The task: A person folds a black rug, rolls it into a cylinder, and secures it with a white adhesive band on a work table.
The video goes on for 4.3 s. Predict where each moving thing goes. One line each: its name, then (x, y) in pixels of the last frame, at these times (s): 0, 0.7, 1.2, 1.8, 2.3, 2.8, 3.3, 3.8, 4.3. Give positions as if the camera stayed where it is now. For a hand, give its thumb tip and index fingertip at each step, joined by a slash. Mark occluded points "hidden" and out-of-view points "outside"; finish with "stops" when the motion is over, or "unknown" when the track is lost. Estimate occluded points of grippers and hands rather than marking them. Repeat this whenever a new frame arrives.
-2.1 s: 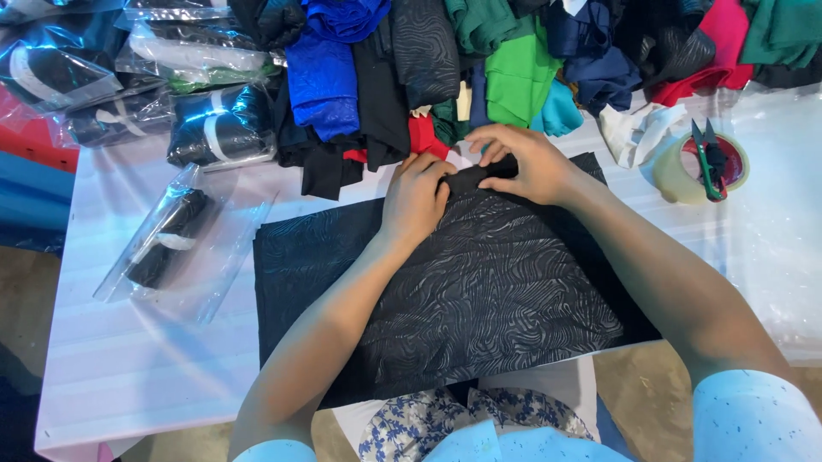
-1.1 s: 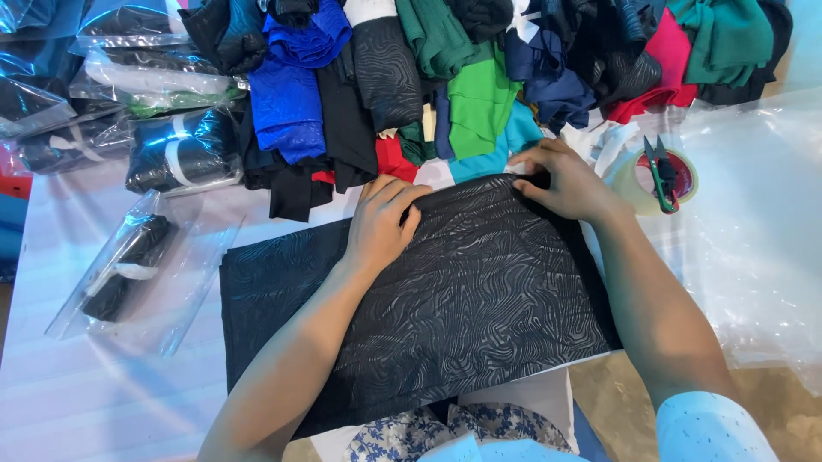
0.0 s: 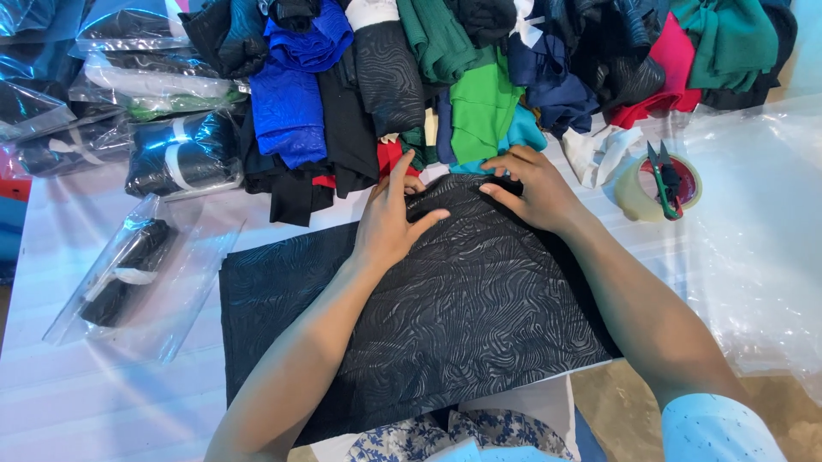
black patterned fabric rug: (416, 313) (414, 315) (414, 314) (417, 309) (420, 312) (419, 315) (419, 314) (410, 280) (411, 298)
left hand: (436, 207)/(412, 154) (420, 222)/(433, 220) (435, 228)/(429, 231) (429, 226)/(434, 188) (375, 232)/(378, 204) (271, 256)/(270, 241) (254, 265)/(254, 256) (250, 229)/(249, 221) (239, 314)/(245, 307)
right hand: (487, 189)/(484, 171) (506, 190)/(502, 187) (496, 192)/(501, 189) (467, 207)/(474, 200) (469, 206)/(478, 196) (480, 210)/(477, 197) (483, 209)/(478, 201) (481, 182)/(479, 173) (509, 250)/(510, 248)

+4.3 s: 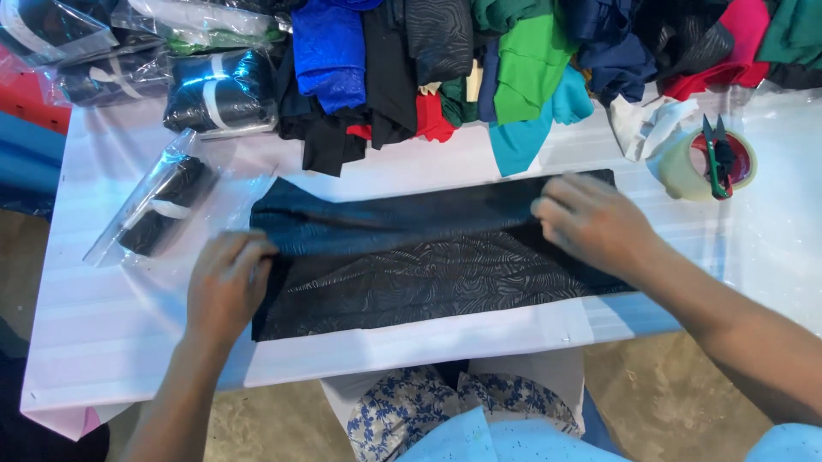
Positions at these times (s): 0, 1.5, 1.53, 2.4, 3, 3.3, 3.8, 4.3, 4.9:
black patterned fabric rug: (439, 254) (440, 262) (441, 262) (439, 271) (440, 273) (435, 275) (436, 275) (437, 212) (432, 210)
left hand: (270, 254)/(276, 247) (294, 289)/(311, 259) (291, 288)/(310, 256) (261, 326)/(271, 329) (259, 330)/(268, 329) (273, 355)/(266, 341) (312, 257)/(323, 244) (310, 193)/(320, 182) (384, 237)/(371, 183)
right hand: (543, 216)/(546, 213) (544, 253)/(551, 261) (544, 253)/(551, 261) (562, 286)/(551, 294) (577, 302)/(550, 298) (571, 310)/(561, 294) (546, 210)/(555, 204) (545, 147)/(556, 142) (465, 248)/(467, 177)

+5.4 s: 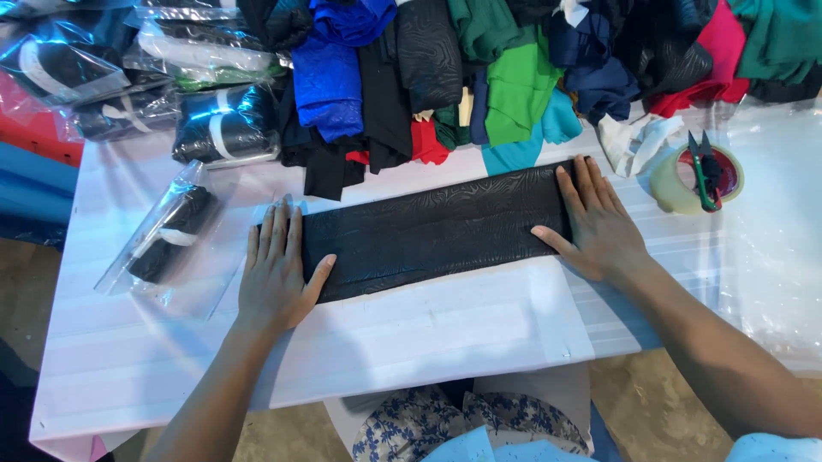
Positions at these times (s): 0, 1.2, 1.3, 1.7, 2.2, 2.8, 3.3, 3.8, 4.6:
black patterned fabric rug: (430, 235) (436, 236) (469, 229) (483, 220) (483, 210) (526, 206) (492, 221) (476, 220) (460, 226)
left hand: (337, 251)/(301, 208) (301, 213)/(322, 203) (332, 198)/(353, 199) (388, 186)/(412, 159) (393, 209)/(413, 181) (437, 189)/(440, 161) (425, 202)/(435, 194) (409, 202)/(407, 203) (395, 224)/(389, 192)
right hand: (532, 228)/(560, 171) (376, 310)/(373, 216) (368, 318)/(370, 231) (443, 217)/(428, 209) (513, 191)/(500, 173) (599, 178)/(595, 150) (566, 211)/(559, 180) (558, 186)/(534, 155) (520, 210)/(527, 162)

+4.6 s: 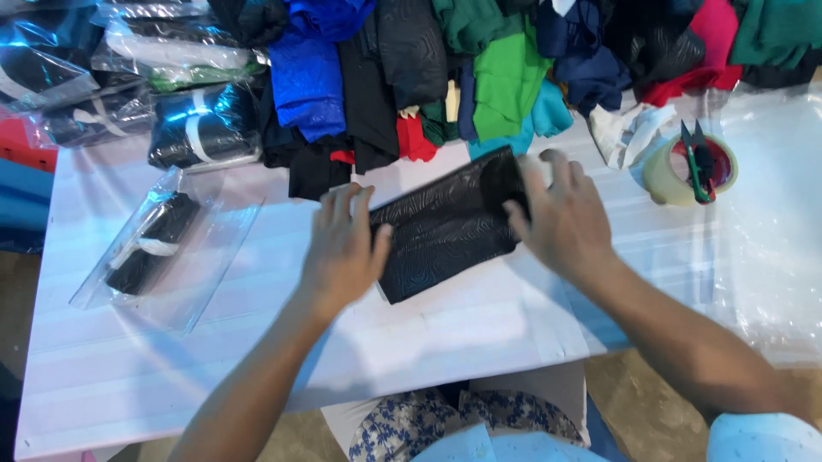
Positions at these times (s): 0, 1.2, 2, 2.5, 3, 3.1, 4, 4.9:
black patterned fabric rug: (450, 223) (450, 220) (447, 227) (442, 256) (445, 250) (444, 249) (436, 235) (446, 222)
left hand: (383, 224)/(375, 190) (413, 269)/(392, 207) (355, 232)/(360, 223) (355, 285)/(377, 253) (354, 285)/(372, 276) (357, 281)/(372, 275) (370, 207)/(382, 208) (414, 177)/(427, 170)
right hand: (511, 205)/(517, 155) (444, 245)/(447, 177) (446, 248)/(443, 182) (450, 243)/(446, 180) (447, 305)/(421, 223) (448, 334)/(417, 261) (432, 309)/(451, 232) (469, 220)/(451, 213)

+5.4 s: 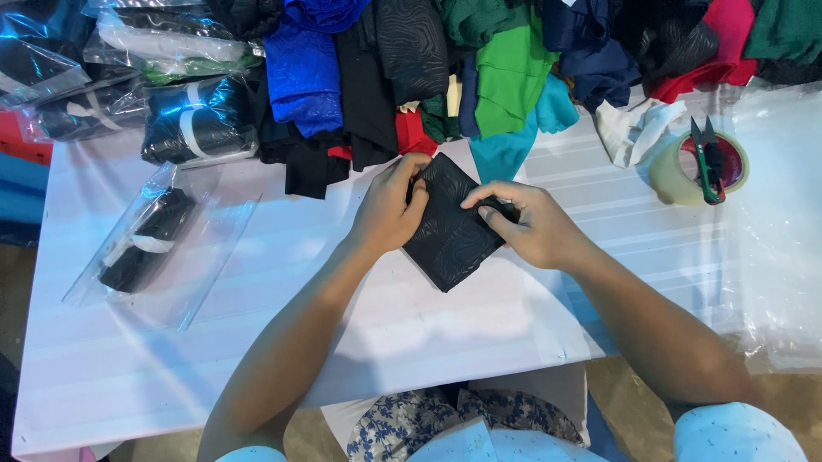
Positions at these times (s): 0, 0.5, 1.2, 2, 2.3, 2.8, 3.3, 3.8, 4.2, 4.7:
black patterned fabric rug: (451, 223) (451, 219) (446, 232) (425, 240) (430, 240) (434, 248) (432, 247) (427, 248) (423, 247) (430, 237)
left hand: (419, 178)/(431, 163) (424, 183)/(434, 156) (439, 223)/(445, 164) (420, 272)/(395, 205) (413, 255)/(402, 195) (385, 205)/(403, 197) (386, 213)/(401, 185) (424, 257)/(411, 195) (416, 304)/(423, 217) (392, 262)/(406, 242)
right hand: (491, 211)/(466, 206) (485, 211)/(475, 189) (437, 277)/(439, 202) (424, 291)/(408, 223) (420, 293)/(414, 226) (452, 194)/(446, 193) (444, 205)/(450, 185) (423, 300)/(424, 212) (424, 300)/(445, 202) (443, 293)/(433, 247)

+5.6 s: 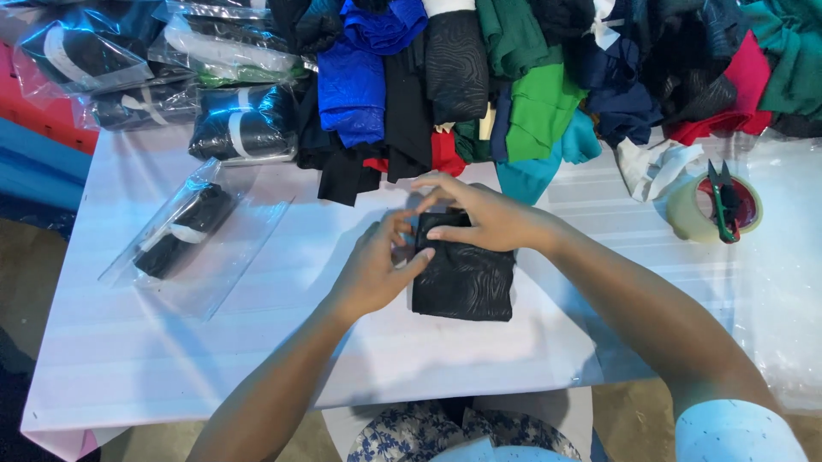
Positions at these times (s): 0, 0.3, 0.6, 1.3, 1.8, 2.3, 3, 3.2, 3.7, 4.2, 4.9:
black patterned fabric rug: (464, 266) (458, 265) (458, 264) (455, 276) (439, 262) (445, 264) (442, 265) (446, 265) (444, 253) stops
left hand: (429, 253)/(415, 224) (439, 254)/(430, 204) (438, 260)/(430, 209) (434, 272)/(442, 240) (423, 254)/(416, 206) (428, 254)/(416, 205) (406, 241)/(389, 209) (408, 253)/(395, 211) (413, 241)/(408, 224) (419, 255)/(404, 197) (415, 240)/(408, 203)
right hand: (430, 233)/(410, 190) (436, 231)/(426, 197) (466, 226)/(473, 204) (453, 249)/(452, 212) (462, 236)/(471, 179) (455, 251)/(455, 196) (451, 248)/(475, 212) (457, 245)/(473, 225) (458, 242)/(461, 191) (469, 245)/(459, 186) (476, 234)/(465, 211)

